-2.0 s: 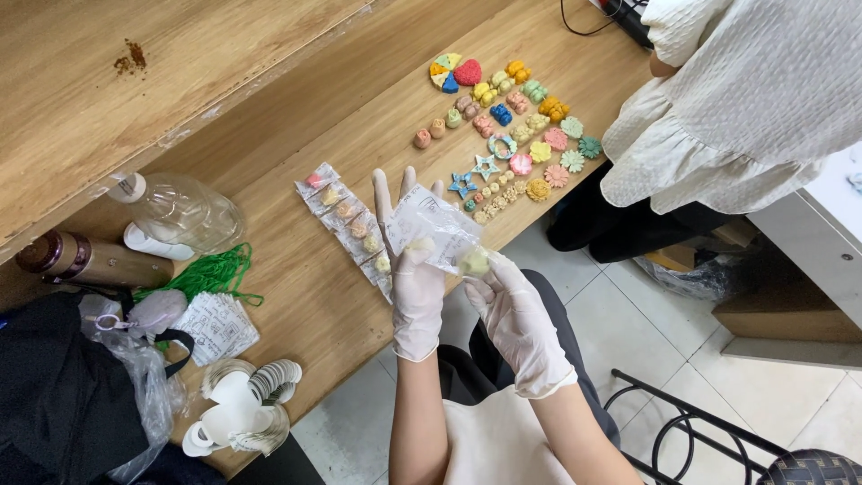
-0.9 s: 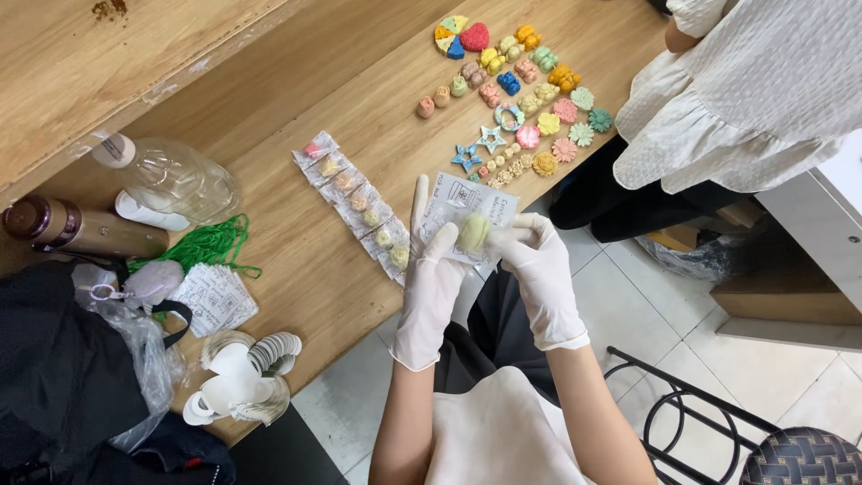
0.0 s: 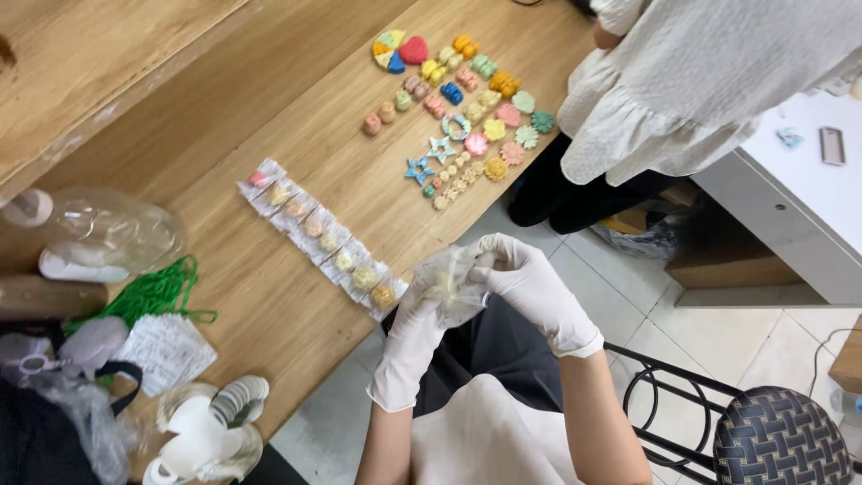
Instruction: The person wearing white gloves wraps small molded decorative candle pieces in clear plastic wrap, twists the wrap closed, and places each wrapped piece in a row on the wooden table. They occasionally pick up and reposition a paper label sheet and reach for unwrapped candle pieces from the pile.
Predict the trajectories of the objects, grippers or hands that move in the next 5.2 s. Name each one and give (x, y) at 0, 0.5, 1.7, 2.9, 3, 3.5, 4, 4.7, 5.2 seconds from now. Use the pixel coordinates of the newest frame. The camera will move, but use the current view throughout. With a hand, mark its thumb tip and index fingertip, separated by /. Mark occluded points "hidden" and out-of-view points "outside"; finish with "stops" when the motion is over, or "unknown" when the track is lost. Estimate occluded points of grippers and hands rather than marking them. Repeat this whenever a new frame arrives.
pale green molded candle: (448, 283) hidden (446, 293) hidden hidden hidden hidden (351, 267) (250, 156)
clear printed plastic wrapper: (448, 283) (464, 283) (443, 276) (416, 262) (415, 262) (422, 276) (423, 287) (357, 271) (251, 159)
left hand: (441, 293)/(456, 259) (465, 279)/(454, 247) (431, 279)/(416, 248) (401, 266)/(398, 248) (402, 269)/(389, 245) (402, 278)/(397, 281) (401, 278)/(397, 262) (367, 291)/(372, 257) (270, 174)/(267, 170)
right hand: (472, 271)/(465, 258) (487, 285)/(487, 251) (471, 264)/(472, 212) (445, 269)/(442, 255) (451, 277)/(447, 267) (459, 267)/(470, 275) (431, 313)/(423, 260) (379, 276)/(387, 274) (390, 233)/(386, 232)

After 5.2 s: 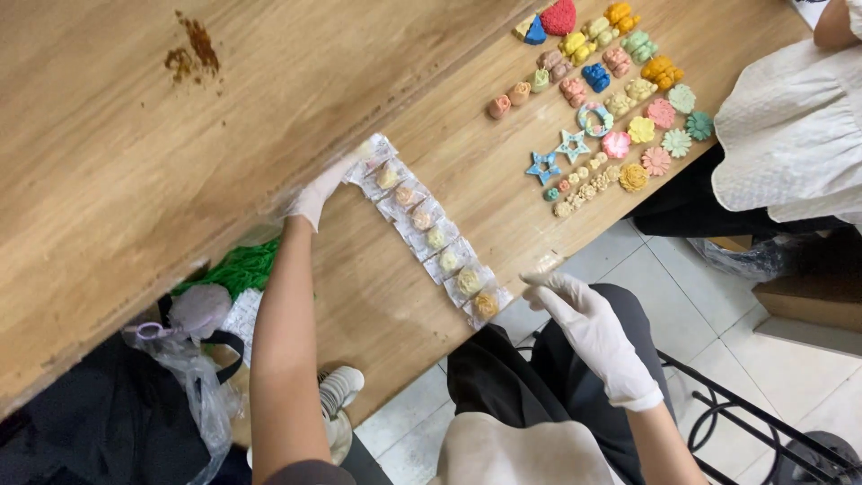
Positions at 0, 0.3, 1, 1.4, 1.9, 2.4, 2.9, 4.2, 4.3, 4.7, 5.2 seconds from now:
pale green molded candle: (366, 148) hidden hidden hidden hidden hidden (350, 121) stops
clear printed plastic wrapper: (366, 152) hidden hidden hidden hidden (336, 142) (348, 123) stops
clear printed plastic wrapper: hidden hidden hidden hidden hidden hidden hidden (587, 361) (603, 371) (608, 369) (602, 327)
left hand: (381, 169)/(374, 159) (387, 147)/(380, 137) (374, 211)/(365, 194) (373, 166)/(361, 150) (383, 165)/(357, 147) (378, 165)/(357, 132) (362, 331)/(344, 326) (543, 330)/(546, 334) (560, 332)/(565, 347) (590, 360)/(582, 354) (604, 326)/(592, 311)
right hand: (540, 295)/(527, 283) (556, 325)/(543, 320) (557, 315)/(542, 311) (554, 316)/(541, 315) (543, 310)/(530, 311) (565, 331)/(553, 330) (581, 332)/(565, 328) (639, 364)/(656, 316) (645, 350)/(643, 320) (644, 336)/(640, 315) (663, 289)/(660, 272)

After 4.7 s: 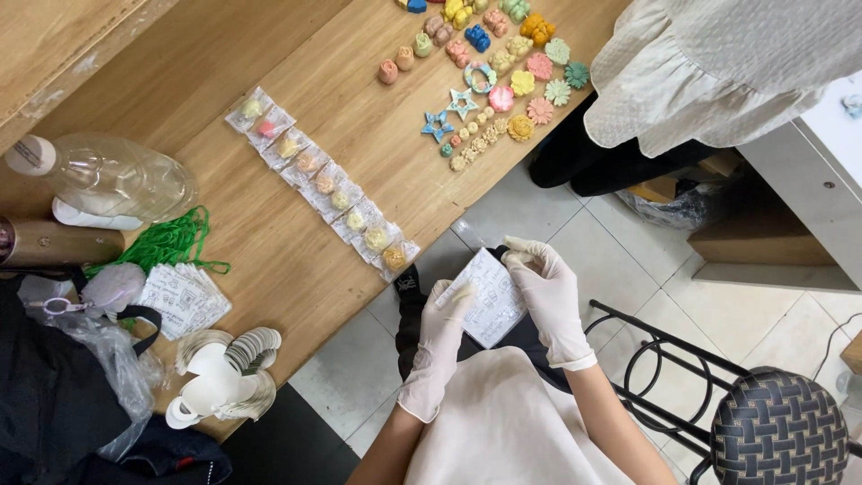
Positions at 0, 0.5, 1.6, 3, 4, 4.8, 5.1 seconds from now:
clear printed plastic wrapper: (486, 298) (493, 267) (449, 254) (474, 248) (416, 233) (435, 221) (442, 228)
left hand: (471, 292)/(468, 290) (492, 264)/(486, 255) (464, 268)/(455, 262) (471, 284)/(458, 281) (440, 235)/(390, 213) (434, 223)/(413, 197) (456, 233)/(446, 205)
right hand: (510, 260)/(507, 243) (528, 218)/(526, 204) (463, 252)/(453, 245) (467, 263)/(463, 244) (441, 216)/(443, 209) (452, 252)/(446, 239) (459, 247)/(455, 236)

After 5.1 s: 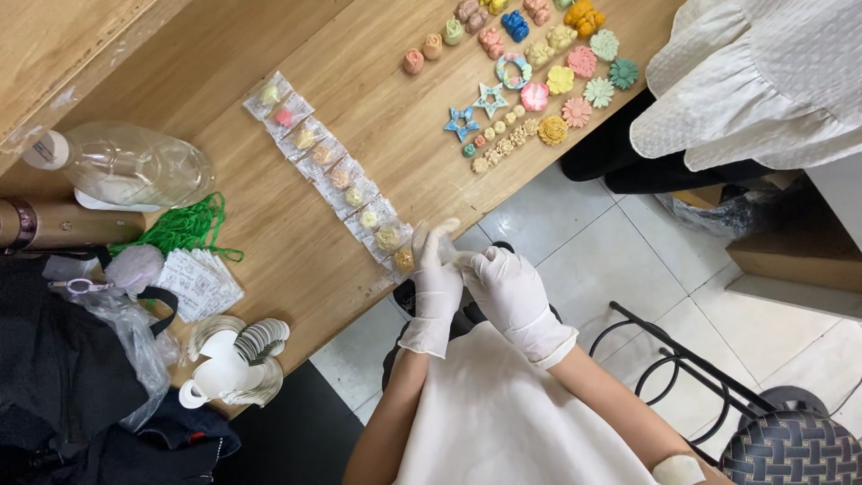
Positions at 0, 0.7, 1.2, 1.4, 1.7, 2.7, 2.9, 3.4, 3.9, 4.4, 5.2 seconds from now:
clear printed plastic wrapper: (450, 251) (471, 252) (470, 259) (467, 261) (467, 267) (451, 255) (452, 266) (408, 261) (397, 258) (392, 244) (397, 234)
small beige flower candle: (480, 166) (480, 166) (480, 166) (480, 166) (480, 166) (480, 166) (480, 166) (480, 166) (486, 181) (425, 277) hidden
left hand: (465, 253)/(456, 223) (450, 249)/(452, 209) (455, 248)/(436, 200) (453, 251)/(421, 204) (461, 269)/(410, 219) (398, 248)/(372, 233) (410, 243)/(423, 241) (369, 241)/(400, 231) (350, 243)/(384, 218) (340, 229)/(367, 201) (368, 237)/(374, 202)
right hand: (464, 278)/(461, 266) (472, 258)/(480, 248) (474, 260)/(475, 248) (474, 261)/(477, 250) (484, 263)/(484, 253) (475, 248)/(478, 233) (477, 262)/(474, 247) (492, 200)/(496, 181) (490, 186)/(493, 176) (442, 292)/(435, 271) (413, 279)/(399, 246)

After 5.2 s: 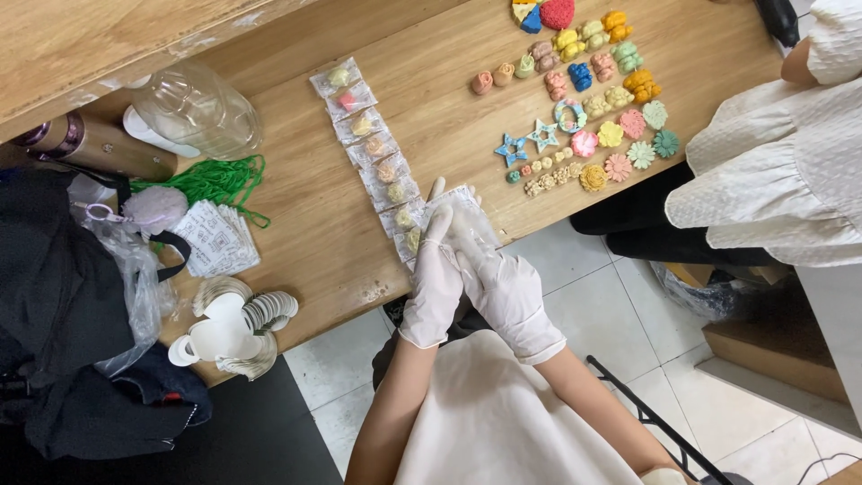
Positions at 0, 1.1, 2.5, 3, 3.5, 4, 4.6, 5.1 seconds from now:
clear printed plastic wrapper: (458, 216) (468, 238) (497, 247) (493, 247) (484, 243) (467, 229) (476, 251) (463, 261)
small beige flower candle: hidden (451, 220) hidden hidden hidden hidden hidden (466, 269)
left hand: (436, 210)/(440, 182) (436, 215)/(457, 205) (472, 252)/(477, 228) (472, 241)/(470, 231) (467, 229)/(467, 229) (444, 220)/(443, 204) (449, 242)/(471, 231) (455, 280)/(452, 238)
right hand: (460, 264)/(457, 228) (510, 266)/(531, 223) (531, 222)/(535, 229) (531, 226)/(524, 212) (501, 212)/(506, 214) (490, 232)/(488, 229) (515, 252)/(498, 234) (490, 251)/(485, 248)

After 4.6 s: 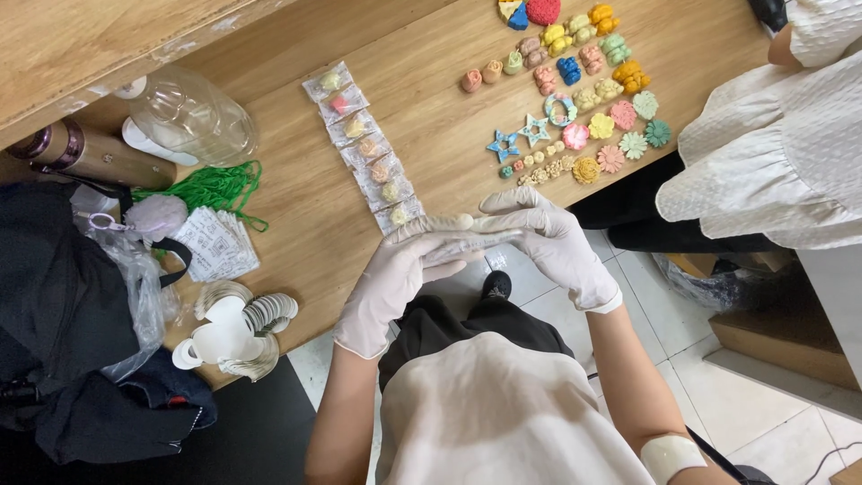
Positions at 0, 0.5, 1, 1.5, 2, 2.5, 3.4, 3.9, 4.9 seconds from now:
clear printed plastic wrapper: (465, 242) (453, 255) (426, 269) (374, 277) (384, 272) (384, 271) (372, 270) (361, 291) (361, 291)
small beige flower candle: hidden (456, 260) (431, 269) (376, 274) (382, 273) hidden hidden (363, 289) (363, 289)
left hand: (439, 235)/(460, 224) (446, 273)/(443, 232) (431, 270)/(436, 261) (382, 276)/(379, 268) (389, 275)/(383, 266) (391, 280)/(379, 258) (388, 292)/(389, 263) (244, 327)/(233, 331) (209, 249)/(208, 248)
right hand: (504, 243)/(487, 226) (481, 244)/(476, 241) (450, 255)/(446, 231) (485, 247)/(479, 233) (499, 244)/(492, 235) (460, 269)/(445, 246) (434, 260)/(411, 246) (477, 252)/(466, 227) (471, 250)/(468, 227)

